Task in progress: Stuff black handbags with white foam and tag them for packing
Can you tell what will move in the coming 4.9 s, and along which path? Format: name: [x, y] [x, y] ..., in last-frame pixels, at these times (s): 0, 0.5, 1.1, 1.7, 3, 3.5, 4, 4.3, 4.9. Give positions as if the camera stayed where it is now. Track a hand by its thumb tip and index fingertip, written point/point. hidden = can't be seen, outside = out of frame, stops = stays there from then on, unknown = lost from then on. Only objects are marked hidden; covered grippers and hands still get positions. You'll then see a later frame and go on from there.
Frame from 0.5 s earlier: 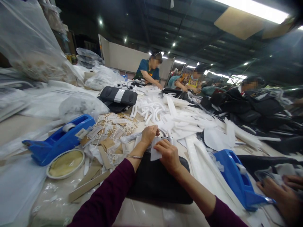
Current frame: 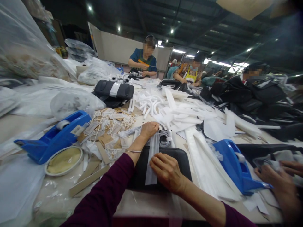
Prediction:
white foam strip: [153, 154] [154, 154] [157, 153] [159, 153] [157, 154] [158, 156] [159, 160] [157, 166] [157, 176]
left hand: [158, 125]/[159, 130] [160, 126]/[160, 130] [150, 138]/[157, 133] [152, 138]/[158, 133] [158, 135]/[160, 136] [160, 144]/[159, 144] [154, 156]/[163, 151] [157, 160]/[164, 152] [159, 172]/[165, 158]
right hand: [152, 166]/[152, 168] [157, 180]/[149, 169] [157, 182]/[151, 169] [167, 174]/[157, 169] [159, 178]/[153, 172] [158, 180]/[152, 173] [157, 180]/[151, 172] [156, 184]/[151, 175] outside/[177, 226]

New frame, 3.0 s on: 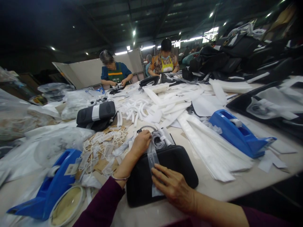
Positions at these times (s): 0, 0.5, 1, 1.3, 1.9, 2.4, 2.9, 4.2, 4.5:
white foam strip: [153, 159] [155, 161] [156, 165] [157, 172] [160, 182] [160, 192] [163, 203] [159, 189] [158, 179]
left hand: [150, 139]/[153, 139] [153, 147]/[154, 148] [152, 163]/[159, 153] [155, 165]/[159, 154] [161, 177]/[162, 160] [161, 179]/[161, 162] [163, 182]/[161, 163] [157, 181]/[162, 169] [153, 187]/[159, 181]
right hand: [160, 184]/[153, 180] [159, 187]/[152, 181] [159, 188]/[152, 181] [160, 192]/[152, 184] outside outside outside [152, 181]/[151, 185] [151, 160]/[152, 164]

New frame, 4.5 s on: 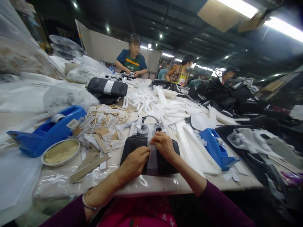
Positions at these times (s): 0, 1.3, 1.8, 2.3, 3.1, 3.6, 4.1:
white foam strip: [152, 156] [156, 149] [156, 150] [155, 151] [155, 157] [156, 157] [154, 151]
left hand: [147, 160]/[154, 158] [153, 159]/[159, 151] unknown
right hand: [151, 141]/[151, 144] [242, 147]/[238, 149] [246, 156]/[243, 153] [244, 163]/[241, 165] [149, 138]/[152, 141] [149, 135]/[150, 137] [169, 120]/[166, 118]

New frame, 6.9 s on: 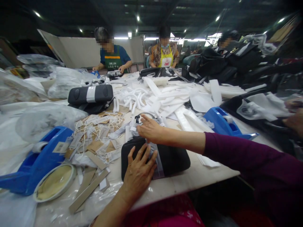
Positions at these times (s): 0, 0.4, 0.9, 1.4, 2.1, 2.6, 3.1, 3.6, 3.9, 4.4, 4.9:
brown hang tag with string: hidden hidden hidden hidden [99, 123] [112, 97] [126, 105] [138, 104] [145, 103] [152, 105] [152, 105]
left hand: [156, 165]/[159, 153] [157, 165]/[159, 153] [134, 155]/[131, 140] [131, 156]/[129, 142] [87, 120]/[90, 121] [108, 93]/[106, 93] [128, 90]/[124, 90] [137, 79]/[131, 86] [138, 65]/[132, 76] [147, 71]/[142, 78] [157, 75]/[152, 80]
right hand: [143, 136]/[142, 134] [146, 139]/[141, 122] [168, 118]/[172, 112] [171, 131]/[171, 129] [172, 118]/[170, 117] [121, 101]/[116, 95] [122, 91]/[119, 96] [137, 92]/[133, 94] [143, 93]/[141, 94] [151, 90]/[150, 95] [153, 92]/[149, 93]

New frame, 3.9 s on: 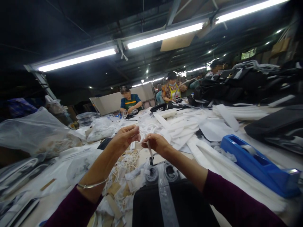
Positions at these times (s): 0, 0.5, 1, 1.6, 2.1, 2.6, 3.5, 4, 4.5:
brown hang tag with string: [150, 149] [156, 149] [157, 148] [154, 149] [159, 148] [160, 153] [154, 157] [150, 156] [165, 160]
left hand: [140, 128]/[138, 134] [148, 126]/[145, 130] [155, 128]/[152, 132] [156, 130]/[153, 132] [155, 129]/[153, 130] [155, 131]/[153, 131] [155, 132]/[153, 131] [151, 129]/[150, 129] [152, 132]/[150, 131]
right hand: [148, 140]/[147, 140] [154, 136]/[154, 139] [156, 137]/[154, 137] [157, 138]/[156, 139] [157, 141]/[155, 143] [155, 143]/[155, 148] [153, 146]/[149, 145] [157, 153]/[152, 152] [155, 145]/[155, 147]

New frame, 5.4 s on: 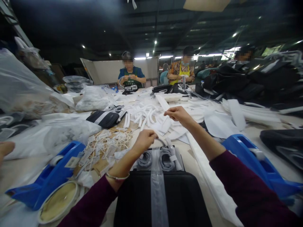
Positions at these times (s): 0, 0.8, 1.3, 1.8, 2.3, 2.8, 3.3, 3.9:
brown hang tag with string: [166, 125] [162, 141] [164, 134] [164, 124] [157, 135] [155, 136] [165, 126] [172, 123]
left hand: [157, 135]/[157, 138] [157, 144]/[158, 145] [160, 141]/[160, 143] [157, 137]/[156, 137] [147, 135]/[149, 134] [151, 138]/[151, 138] [158, 131]/[160, 129] [166, 137]/[166, 136]
right hand: [164, 114]/[165, 116] [163, 141]/[161, 142] [166, 128]/[163, 128] [165, 130]/[166, 130] [160, 136]/[159, 136] [161, 140]/[159, 137] [162, 133]/[160, 134] [166, 127]/[164, 129]

